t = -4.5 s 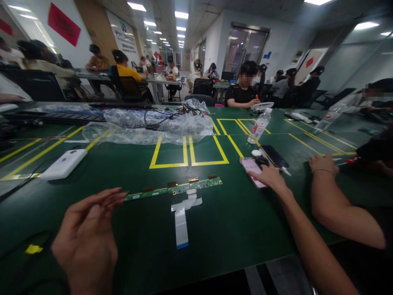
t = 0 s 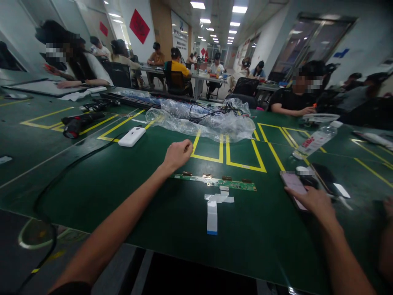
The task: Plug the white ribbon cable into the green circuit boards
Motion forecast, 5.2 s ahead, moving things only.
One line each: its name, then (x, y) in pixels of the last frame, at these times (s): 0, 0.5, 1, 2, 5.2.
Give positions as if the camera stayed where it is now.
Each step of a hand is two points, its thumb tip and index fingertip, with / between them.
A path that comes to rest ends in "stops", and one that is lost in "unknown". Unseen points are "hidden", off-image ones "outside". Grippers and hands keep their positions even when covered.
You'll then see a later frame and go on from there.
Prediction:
long green circuit board: (208, 180) (208, 180) (208, 180) (207, 179) (112, 163)
white ribbon cable: (212, 207) (212, 207) (212, 207) (213, 214) (136, 172)
left hand: (191, 145)/(191, 148) (193, 160)/(191, 163) (196, 164)/(194, 167) (224, 202)/(231, 191) unknown

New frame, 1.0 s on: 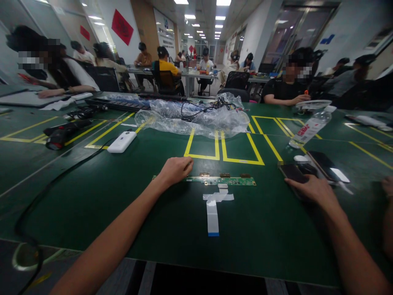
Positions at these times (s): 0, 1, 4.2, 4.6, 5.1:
long green circuit board: (206, 179) (204, 179) (90, 173) stops
white ribbon cable: (212, 208) (213, 215) (130, 178) stops
white power bank: (122, 142) (122, 142) (122, 142) (122, 142) (102, 141)
left hand: (191, 164)/(190, 167) (224, 201)/(230, 188) unknown

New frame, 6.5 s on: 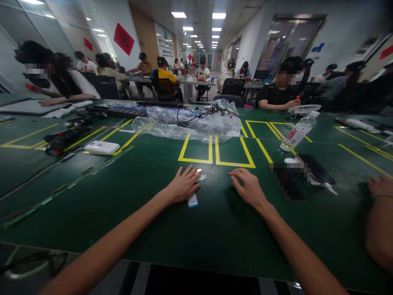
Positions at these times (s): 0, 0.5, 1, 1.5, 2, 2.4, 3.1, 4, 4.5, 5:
long green circuit board: (79, 179) (79, 179) (124, 169) (208, 171) (203, 172) (203, 172) (203, 170) (147, 173) (93, 187) (96, 186)
white ribbon cable: (193, 193) (208, 194) (208, 195) (203, 205) (203, 205) (203, 203) (203, 202) (165, 184) (129, 176) (134, 178)
left hand: (200, 185)/(202, 172) (180, 161)/(180, 153) (159, 169)/(155, 162) (212, 188)/(213, 175) (211, 192)/(217, 185) (210, 191)/(215, 183) (211, 190)/(215, 180) (168, 172)/(170, 165) (130, 166)/(124, 162) (135, 168)/(127, 163)
right hand: (233, 177)/(227, 176) (227, 181)/(222, 179) (223, 188)/(217, 180) (224, 184)/(218, 176) (224, 187)/(216, 178) (223, 189)/(215, 181) (226, 190)/(216, 181) (232, 181)/(224, 174) (231, 181)/(224, 176) (230, 181)/(224, 177)

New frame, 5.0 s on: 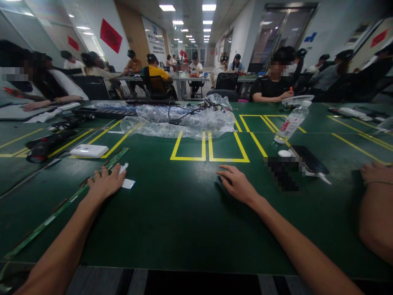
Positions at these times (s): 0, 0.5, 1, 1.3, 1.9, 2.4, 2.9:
long green circuit board: (79, 193) (74, 192) (74, 192) (74, 192) (80, 189) (160, 169) (190, 170)
white ribbon cable: (125, 180) (129, 179) (195, 197) (195, 194) (195, 194) (195, 195) (195, 199)
left hand: (124, 170)/(117, 166) (130, 169)/(125, 164) (206, 184)/(211, 177) (195, 179)/(199, 172) (123, 163)/(115, 159) (172, 175)/(165, 165) (198, 187)/(200, 173)
right hand: (222, 178)/(216, 174) (223, 178)/(215, 174) (218, 182)/(210, 174) (214, 188)/(205, 180) stops

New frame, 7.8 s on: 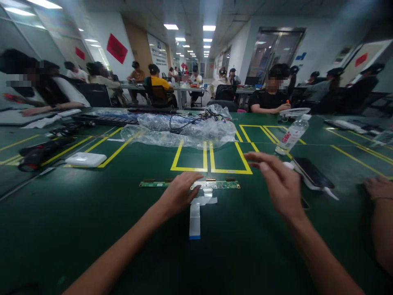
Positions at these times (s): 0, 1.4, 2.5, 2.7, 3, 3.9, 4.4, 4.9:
long green circuit board: (190, 184) (59, 210) (59, 215) (113, 196) (192, 183) stops
white ribbon cable: (195, 213) (117, 193) (198, 215) (197, 215) (197, 217) (201, 215) stops
left hand: (198, 187)/(204, 177) (118, 185)/(106, 181) (108, 189)/(95, 186) (146, 191)/(137, 180) (201, 195)/(202, 181) (205, 202)/(210, 189) (204, 201)/(209, 189) (202, 200)/(208, 189)
right hand: (252, 169)/(241, 161) (225, 190)/(217, 188) (221, 193)/(213, 190) (220, 192)/(212, 189) (219, 192)/(212, 183) (219, 197)/(212, 190) stops

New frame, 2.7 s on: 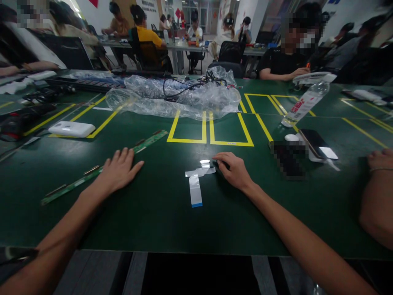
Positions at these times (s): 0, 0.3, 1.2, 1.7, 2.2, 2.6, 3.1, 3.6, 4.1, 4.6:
long green circuit board: (107, 166) (190, 154) (191, 154) (191, 154) (191, 152) (191, 152) (192, 152) (181, 159) stops
left hand: (142, 161)/(132, 150) (200, 166)/(201, 152) (203, 172)/(209, 159) (202, 171)/(208, 159) (200, 170)/(207, 159) (201, 169)/(207, 159) (200, 168)/(207, 158) (200, 168)/(207, 159) (144, 148)/(146, 140) (197, 170)/(204, 159)
right hand: (219, 162)/(211, 159) (219, 162)/(211, 153) (218, 167)/(211, 160) (218, 166)/(211, 159) (218, 167)/(211, 159) (219, 167)/(212, 159) (217, 167)/(211, 159) (214, 171)/(206, 160) (220, 163)/(215, 155) (220, 160)/(214, 155)

